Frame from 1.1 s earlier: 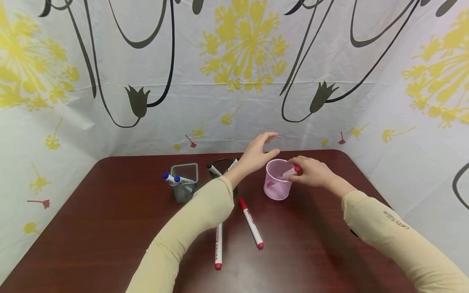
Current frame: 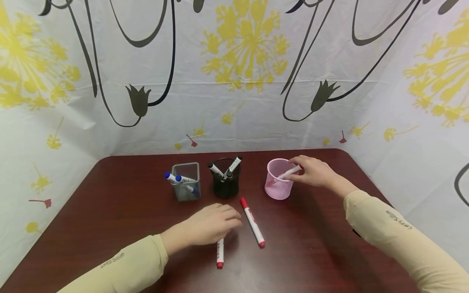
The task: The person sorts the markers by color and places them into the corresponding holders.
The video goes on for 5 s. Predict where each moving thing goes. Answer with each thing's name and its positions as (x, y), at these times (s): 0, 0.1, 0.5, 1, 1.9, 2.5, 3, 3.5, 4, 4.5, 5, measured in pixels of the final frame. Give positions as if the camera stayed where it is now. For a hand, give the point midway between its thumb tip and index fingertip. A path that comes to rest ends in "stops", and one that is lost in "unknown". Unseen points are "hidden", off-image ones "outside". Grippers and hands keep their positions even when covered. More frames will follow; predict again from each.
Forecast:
white marker with red cap: (220, 246) (220, 246) (220, 240) (216, 242) (233, 239) (245, 232) (254, 214) (258, 194) (260, 182) (266, 165) (270, 152)
left hand: (240, 228) (235, 230) (230, 235) (224, 238) (240, 243) (252, 236) (260, 220) (264, 202) (268, 189) (272, 169) (277, 155)

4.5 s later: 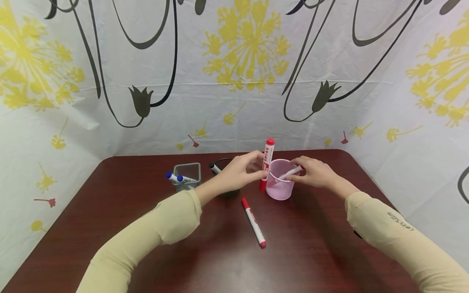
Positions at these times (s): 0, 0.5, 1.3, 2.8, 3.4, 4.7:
white marker with red cap: (267, 164) (271, 152) (281, 144) (283, 179) stops
white marker with red cap: (254, 222) (254, 222) (254, 222) (254, 222) (254, 222) (259, 249)
left hand: (273, 169) (278, 155) (288, 147) (273, 212) (259, 230) (262, 250)

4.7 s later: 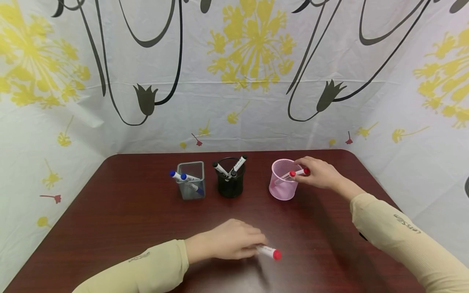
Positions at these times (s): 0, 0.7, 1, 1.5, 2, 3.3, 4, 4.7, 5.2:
white marker with red cap: (262, 248) (262, 228) (260, 216) (262, 194) (265, 176) (281, 146) (289, 142) (291, 144) (289, 173)
left hand: (265, 249) (269, 231) (267, 217) (269, 195) (272, 176) (289, 144) (298, 141) (299, 143) (295, 144)

